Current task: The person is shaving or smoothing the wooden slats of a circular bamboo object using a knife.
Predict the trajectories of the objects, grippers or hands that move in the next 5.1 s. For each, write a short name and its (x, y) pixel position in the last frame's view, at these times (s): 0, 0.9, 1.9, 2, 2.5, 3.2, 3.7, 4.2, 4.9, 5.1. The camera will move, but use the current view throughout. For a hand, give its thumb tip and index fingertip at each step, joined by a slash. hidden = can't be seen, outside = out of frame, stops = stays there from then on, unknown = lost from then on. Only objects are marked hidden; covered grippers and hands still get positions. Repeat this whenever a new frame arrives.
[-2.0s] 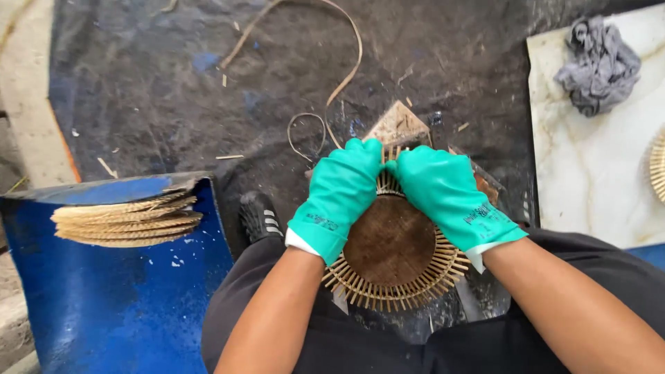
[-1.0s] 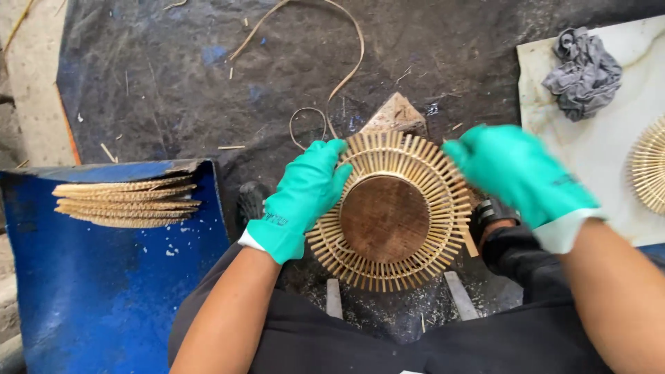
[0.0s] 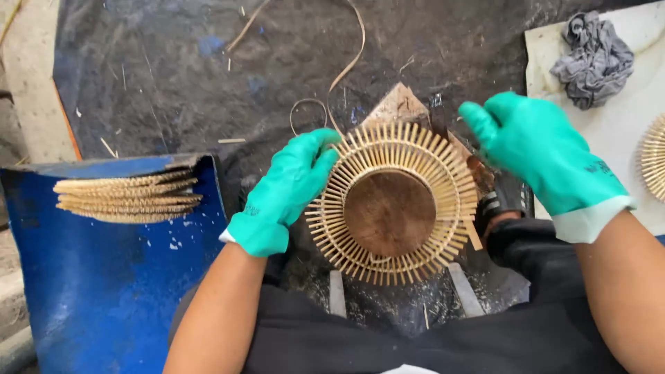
circular bamboo slat ring: (391, 204) (391, 209) (400, 215) (398, 218) (404, 210) (406, 214) (407, 209) (401, 200) (404, 191) (409, 207)
long dark knife: hidden hidden hidden hidden hidden hidden hidden hidden (496, 185) (540, 210)
short flat bamboo stick: (473, 235) (473, 235) (473, 235) (473, 235) (473, 235) (473, 235) (473, 235) (473, 235) (510, 217) (537, 197)
left hand: (337, 159)/(334, 138) (373, 215)/(345, 148) (379, 221)/(343, 157) (383, 221)/(347, 150) (383, 223)/(347, 160) (385, 224)/(354, 155) (379, 221)/(345, 165) (378, 220)/(341, 158) (367, 209)/(333, 181) (371, 207)/(339, 175)
right hand: (460, 112)/(483, 127) (444, 157)/(471, 155) (426, 136)/(454, 139) (422, 159)/(452, 161) (440, 143)/(469, 157) (461, 153)/(485, 162) (469, 137)/(483, 153) (531, 133)/(537, 148) (515, 193)/(498, 206) (559, 209)/(521, 217)

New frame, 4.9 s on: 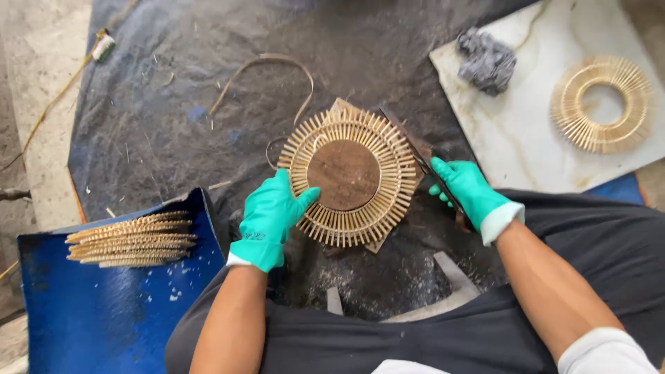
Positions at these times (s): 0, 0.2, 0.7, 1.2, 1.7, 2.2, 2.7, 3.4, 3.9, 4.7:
long dark knife: (421, 161) (449, 163) (409, 195) (499, 76) (442, 183) (442, 168) (454, 151) (445, 148) (526, 183) (512, 248)
short flat bamboo stick: (434, 179) (433, 148) (397, 236) (364, 216) (377, 209) (390, 197) (413, 182) (413, 184) (447, 188) (394, 232)
left hand: (317, 193)/(288, 179) (313, 182)/(286, 166) (391, 206)/(403, 196) (334, 189)/(342, 175) (373, 202)/(380, 189) (377, 200)/(369, 185) (361, 207)/(332, 154) (359, 211)/(345, 156) (356, 212)/(349, 160) (360, 214)/(353, 162)
right hand: (434, 161)/(430, 179) (459, 157)/(441, 175) (414, 212)/(398, 218) (458, 160)/(435, 133) (414, 215)/(403, 200) (422, 200)/(422, 203) (441, 184)/(450, 187) (441, 185)/(454, 186) (466, 189)/(459, 183) (434, 223)/(426, 210)

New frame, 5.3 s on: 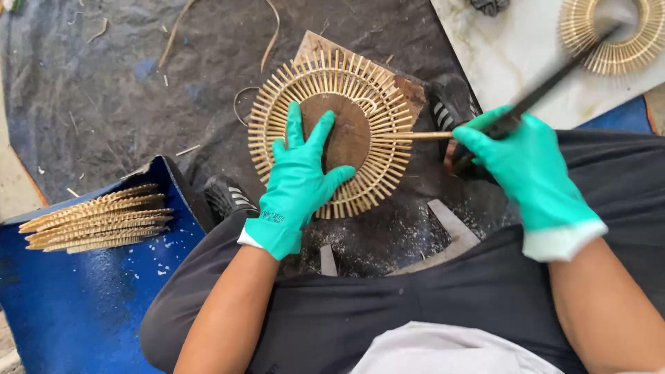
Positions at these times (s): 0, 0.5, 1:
long dark knife: (535, 96) (474, 84) (492, 180)
short flat bamboo stick: (416, 135) (403, 137) (455, 181)
right hand: (459, 132)/(462, 130) (434, 135)/(451, 137) (481, 156)/(451, 176)

